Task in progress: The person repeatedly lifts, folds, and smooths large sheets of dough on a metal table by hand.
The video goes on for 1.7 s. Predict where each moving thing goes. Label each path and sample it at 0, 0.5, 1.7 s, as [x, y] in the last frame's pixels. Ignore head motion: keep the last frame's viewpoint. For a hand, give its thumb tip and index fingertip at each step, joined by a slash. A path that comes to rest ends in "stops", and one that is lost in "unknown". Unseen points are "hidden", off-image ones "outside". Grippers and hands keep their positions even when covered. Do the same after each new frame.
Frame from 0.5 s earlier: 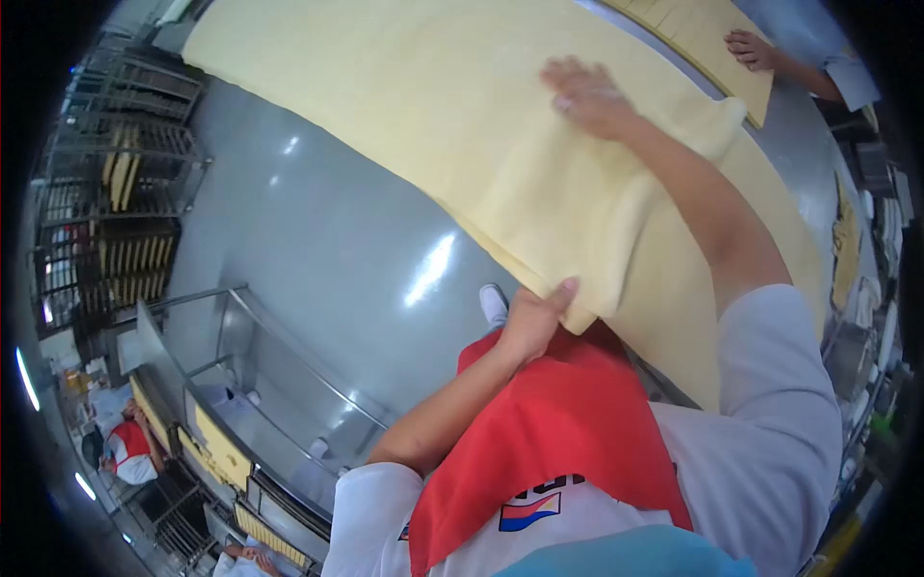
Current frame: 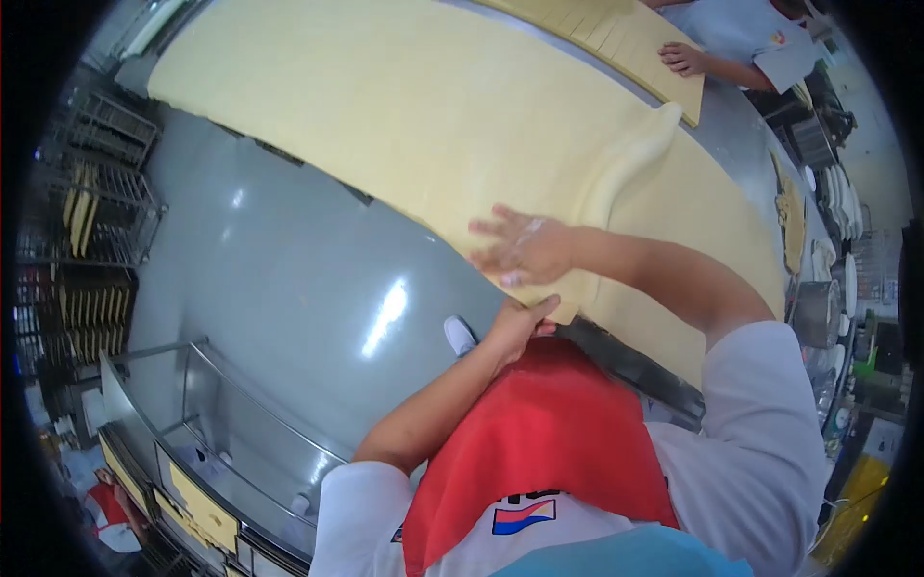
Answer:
large pale yellow dough sheet: [505, 166] [598, 196] [652, 224]
left hand: [558, 298]/[559, 294] [574, 294]/[560, 279] [657, 317]/[635, 299]
right hand: [506, 278]/[480, 262] [685, 152]/[694, 140] [726, 153]/[728, 145]

